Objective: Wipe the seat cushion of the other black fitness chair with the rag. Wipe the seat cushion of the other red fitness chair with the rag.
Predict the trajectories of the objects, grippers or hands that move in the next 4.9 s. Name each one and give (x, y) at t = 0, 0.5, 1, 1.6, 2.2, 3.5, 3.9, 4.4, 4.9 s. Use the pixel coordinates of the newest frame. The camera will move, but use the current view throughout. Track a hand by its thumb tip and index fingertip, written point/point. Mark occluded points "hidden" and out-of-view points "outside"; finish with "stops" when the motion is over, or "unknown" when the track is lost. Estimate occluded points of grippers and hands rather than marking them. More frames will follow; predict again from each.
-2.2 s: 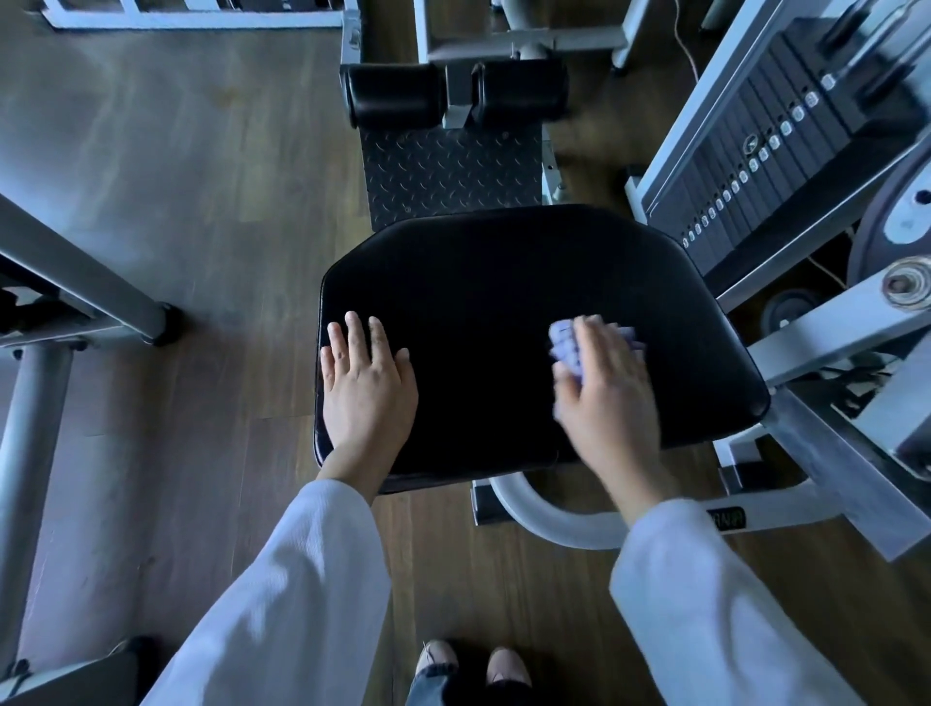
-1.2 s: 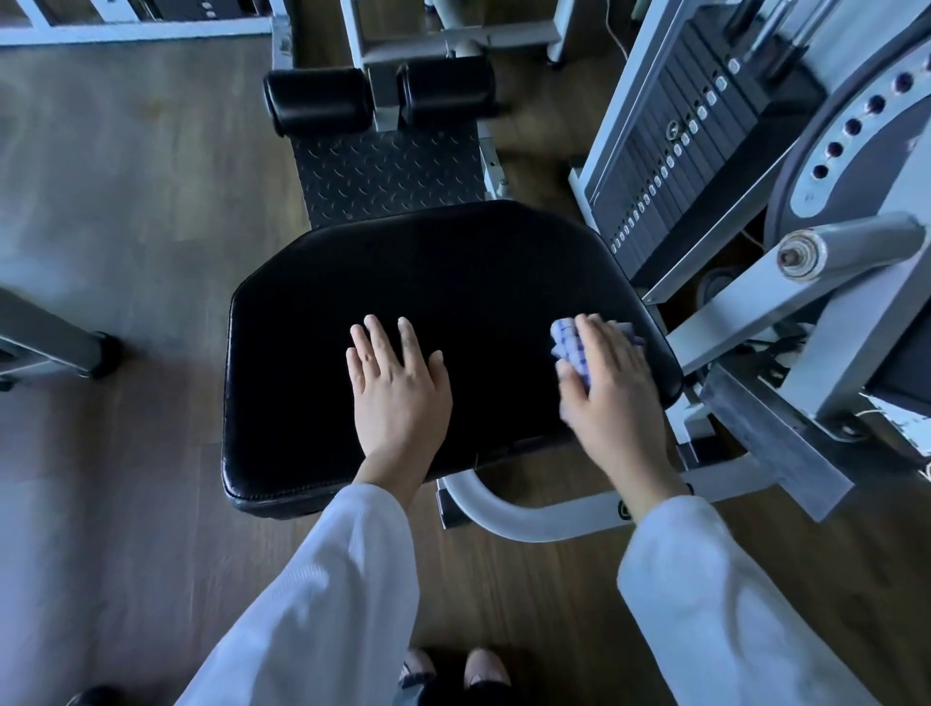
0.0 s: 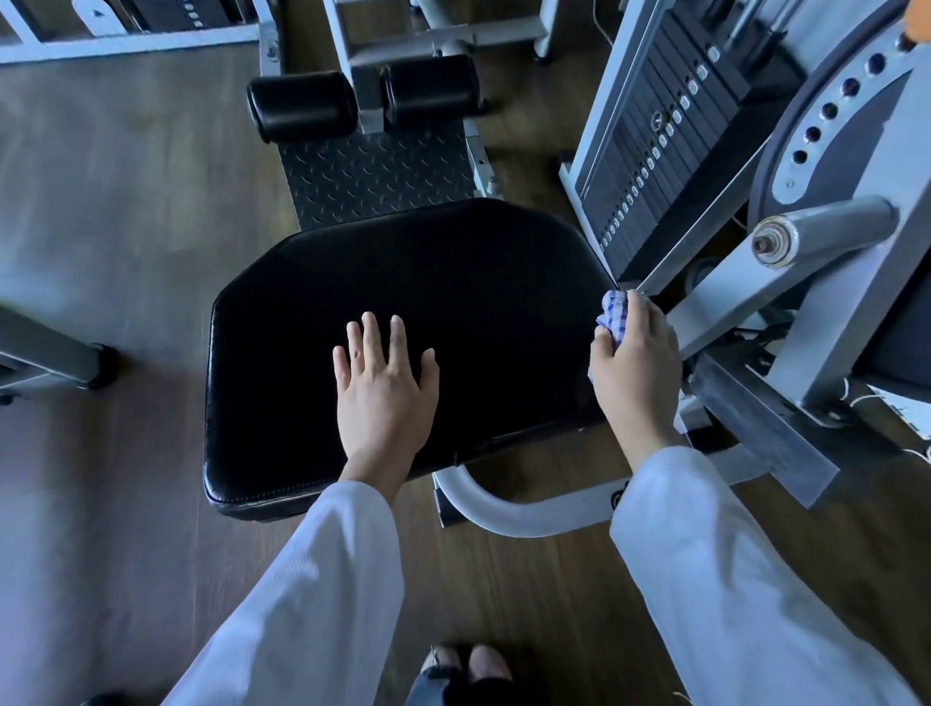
blue and white checkered rag: (615, 316) (606, 362) outside outside outside outside outside outside outside
left hand: (425, 346)/(387, 309) (504, 384)/(482, 332) (868, 590)/(845, 503) outside outside outside outside outside outside
right hand: (609, 325)/(640, 289) (594, 385)/(626, 344) outside outside outside outside outside outside outside

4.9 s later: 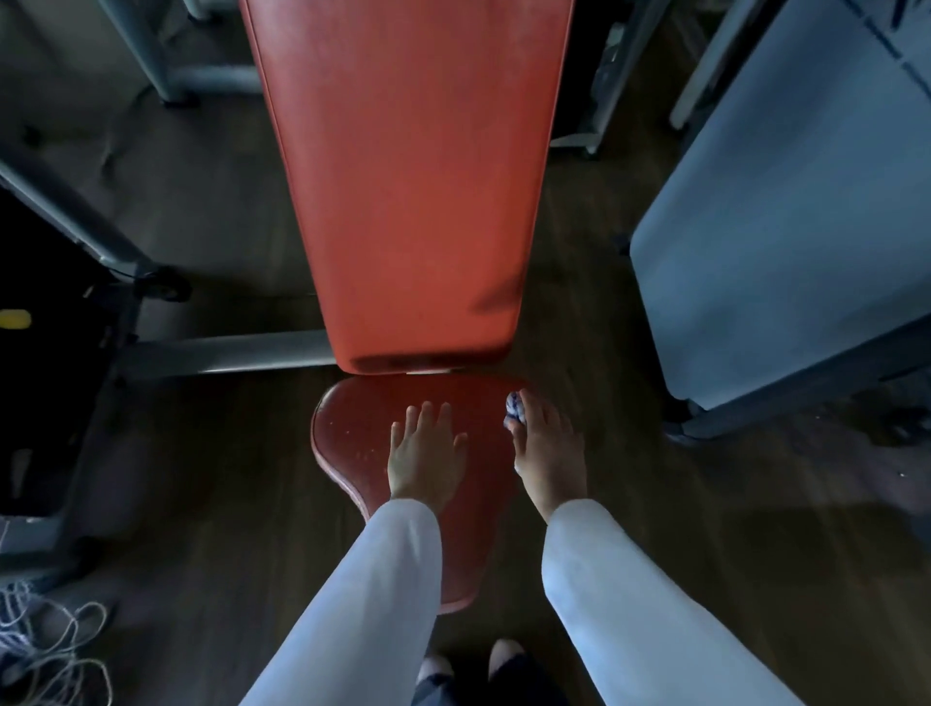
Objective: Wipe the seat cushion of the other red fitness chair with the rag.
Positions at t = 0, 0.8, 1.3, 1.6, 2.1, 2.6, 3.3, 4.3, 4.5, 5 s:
blue and white checkered rag: (515, 406) (511, 381) (495, 379) (487, 415) (475, 412) (478, 413) (471, 458) (457, 410) (493, 387) (486, 384)
left hand: (461, 426)/(443, 392) (440, 427)/(422, 398) (434, 425)/(419, 400) (427, 425)/(416, 400) (428, 426)/(416, 399) (427, 424)/(416, 399) (432, 442)/(417, 418) (414, 420)/(401, 394) (414, 417)/(401, 394) (409, 414)/(396, 388)
right hand: (511, 426)/(519, 402) (499, 391)/(511, 375) (479, 390)/(489, 372) (478, 431)/(479, 405) (465, 430)/(463, 404) (472, 434)/(466, 407) (460, 479)/(458, 447) (445, 430)/(447, 403) (480, 402)/(488, 380) (470, 401)/(479, 379)

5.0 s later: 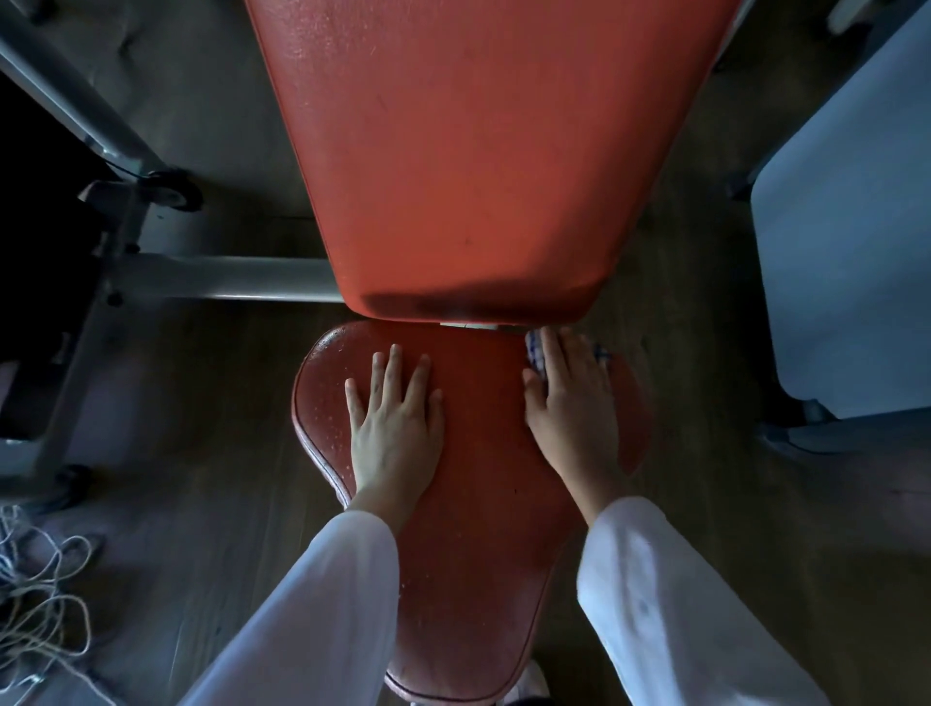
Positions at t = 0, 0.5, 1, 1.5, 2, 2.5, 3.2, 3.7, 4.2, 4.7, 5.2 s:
blue and white checkered rag: (553, 352) (513, 363) (436, 383) (408, 360) (350, 343) (339, 339) (365, 419) (365, 420) (364, 418) (415, 497) (428, 507)
left hand: (434, 384)/(420, 343) (525, 380)/(518, 351) (454, 398)/(448, 342) (423, 364)/(421, 328) (372, 343)/(365, 318) (353, 351)/(344, 311) (387, 442)/(377, 393) (382, 442)/(373, 390) (377, 442)/(368, 392) (424, 535)/(423, 470) (425, 546)/(432, 485)
right hand: (527, 375)/(543, 344) (578, 362)/(586, 348) (508, 396)/(524, 372) (500, 395)/(519, 370) (498, 396)/(519, 373) (493, 398)/(517, 378) (477, 434)/(498, 386) (480, 446)/(494, 395) (491, 462)/(511, 414) (512, 469)/(532, 425) (516, 479)/(532, 422)

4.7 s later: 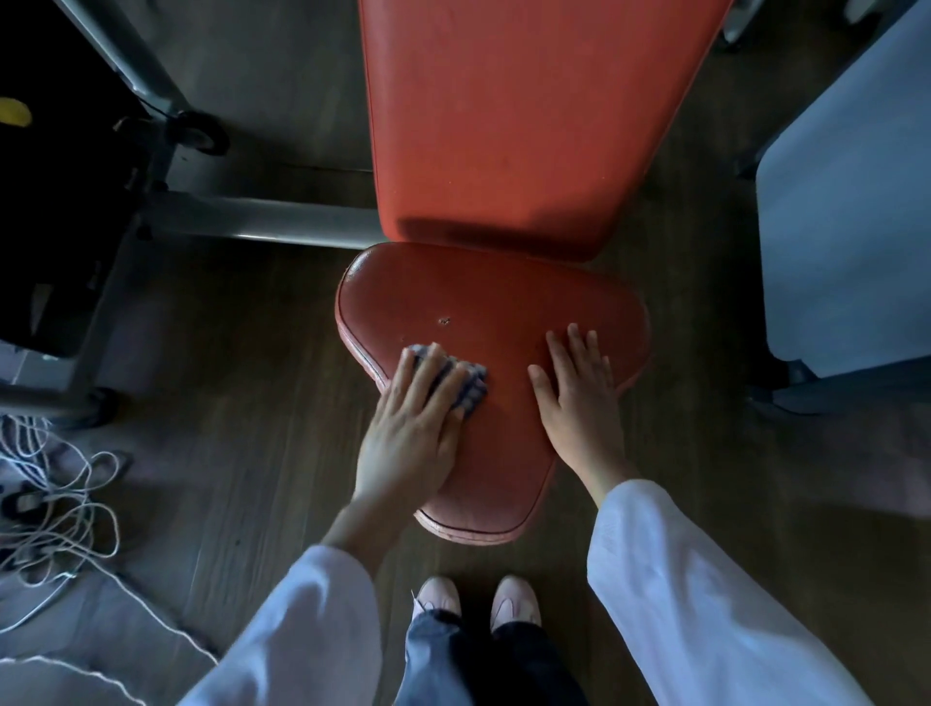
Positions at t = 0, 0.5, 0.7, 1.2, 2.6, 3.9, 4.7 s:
blue and white checkered rag: (449, 378) (460, 387) (434, 359) (455, 386) (587, 369) (557, 302) (600, 280)
left hand: (458, 405)/(455, 360) (458, 415)/(462, 373) (445, 376)/(442, 335) (464, 414)/(463, 371) (438, 348)/(423, 312) (459, 302)/(440, 264) (456, 301)/(438, 266)
right hand: (531, 366)/(549, 335) (534, 374)/(551, 330) (558, 370)/(589, 329) (556, 381)/(585, 336) (567, 368)/(615, 340) (545, 317)/(559, 284) (590, 287)/(611, 267)

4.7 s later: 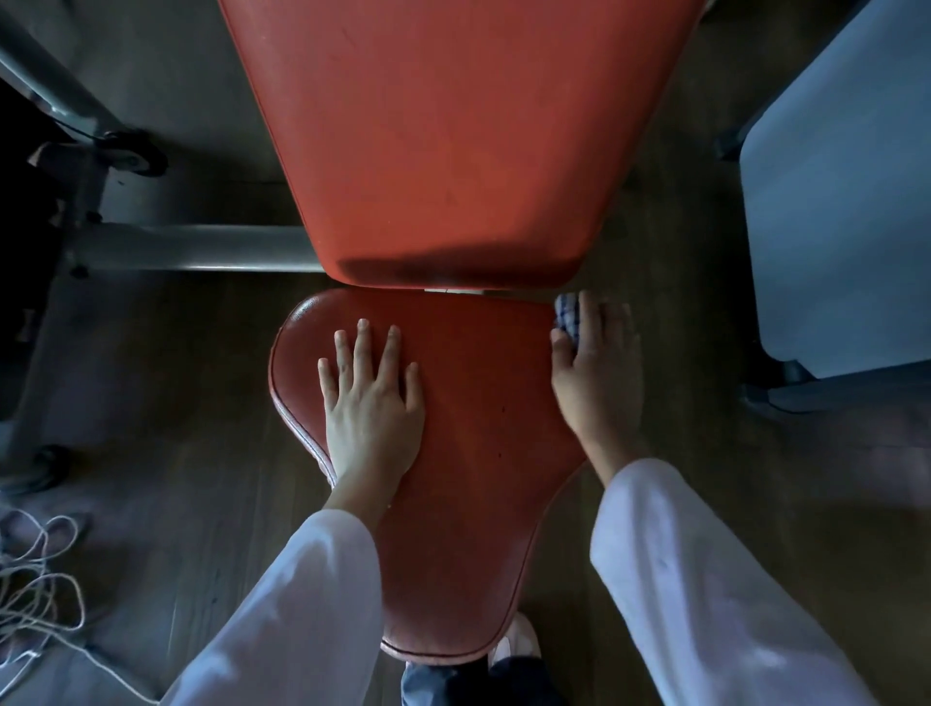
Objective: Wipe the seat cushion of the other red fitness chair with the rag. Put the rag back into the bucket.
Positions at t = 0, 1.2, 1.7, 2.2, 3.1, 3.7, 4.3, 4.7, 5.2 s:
blue and white checkered rag: (573, 319) (551, 375) (579, 361) (595, 418) (539, 702) hidden hidden hidden hidden
left hand: (408, 361)/(387, 318) (420, 373)/(400, 330) (423, 380)/(403, 336) (470, 463)/(447, 399) outside unknown
right hand: (562, 331)/(585, 302) (528, 397)/(539, 348) (549, 376)/(583, 336) (588, 461)/(599, 400) outside/(549, 633) unknown

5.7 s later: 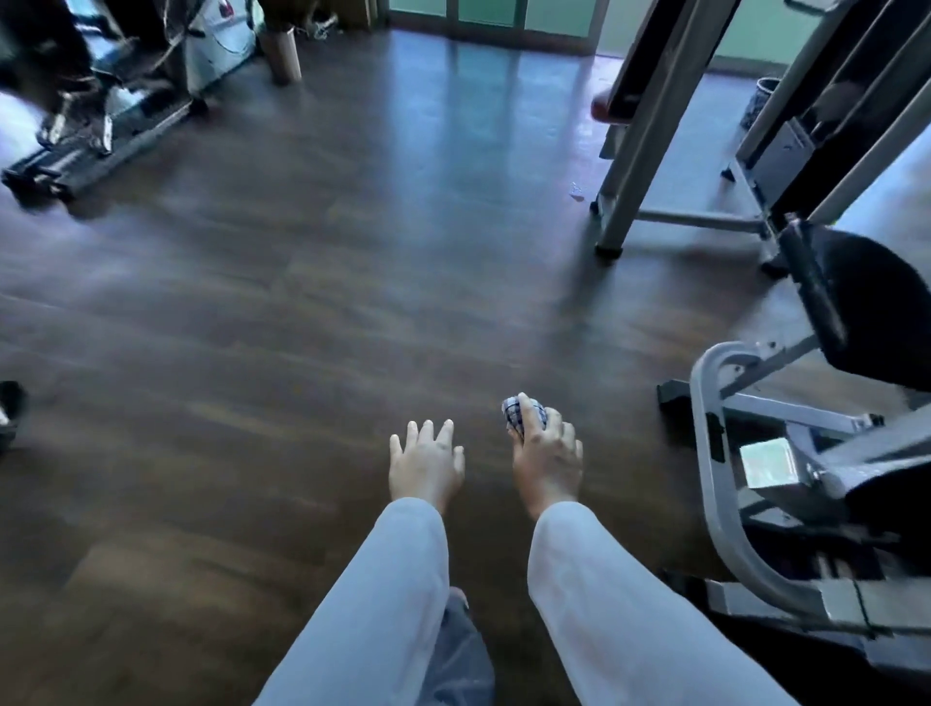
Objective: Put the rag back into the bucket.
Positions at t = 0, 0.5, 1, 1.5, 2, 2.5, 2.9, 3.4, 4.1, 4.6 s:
blue and white checkered rag: (519, 415) (475, 203) (414, 93) (433, 28) outside outside outside outside outside outside
left hand: (457, 439)/(447, 410) (426, 208)/(420, 202) (371, 94)/(368, 92) (399, 23)/(398, 24) outside outside outside outside outside outside
right hand: (512, 438)/(522, 406) (464, 233)/(472, 207) (413, 98)/(418, 85) (431, 28)/(439, 22) outside outside outside outside outside outside

